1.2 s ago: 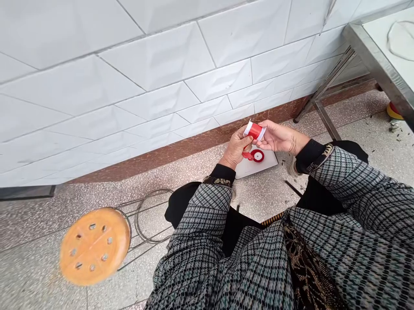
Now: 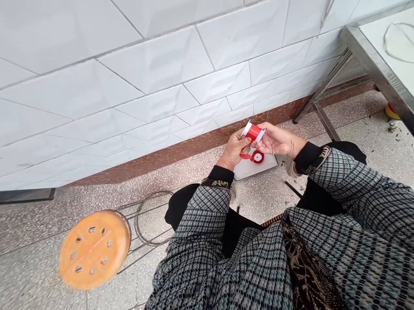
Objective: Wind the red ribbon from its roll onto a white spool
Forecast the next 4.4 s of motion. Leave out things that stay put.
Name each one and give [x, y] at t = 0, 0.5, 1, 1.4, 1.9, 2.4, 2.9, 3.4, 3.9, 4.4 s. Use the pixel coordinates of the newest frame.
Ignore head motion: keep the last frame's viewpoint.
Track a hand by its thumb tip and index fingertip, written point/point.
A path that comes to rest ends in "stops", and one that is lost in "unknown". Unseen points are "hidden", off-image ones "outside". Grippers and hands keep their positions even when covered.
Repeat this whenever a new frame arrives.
white spool wound with red ribbon: [254, 133] [252, 119] [254, 113] [255, 114] [255, 116] [255, 121] [253, 117] [254, 118] [255, 122] [254, 122]
loose red ribbon strand: [246, 156] [249, 147] [246, 143] [250, 139] [248, 145] stops
left hand: [253, 138]/[250, 137] [257, 117]/[248, 125] [257, 115]/[248, 124] [256, 115]/[252, 126] [258, 117]/[251, 124] [257, 121]/[252, 121] [258, 116]/[250, 120] [259, 120]/[251, 128] [259, 125]/[254, 120] [258, 117]/[248, 130]
right hand: [249, 127]/[249, 135] [248, 119]/[254, 117] [254, 110]/[253, 112] [255, 111]/[253, 113] [255, 112]/[253, 113] [253, 116]/[249, 120] [253, 116]/[256, 118] [256, 115]/[254, 116] [254, 118]/[250, 120] [254, 115]/[250, 123]

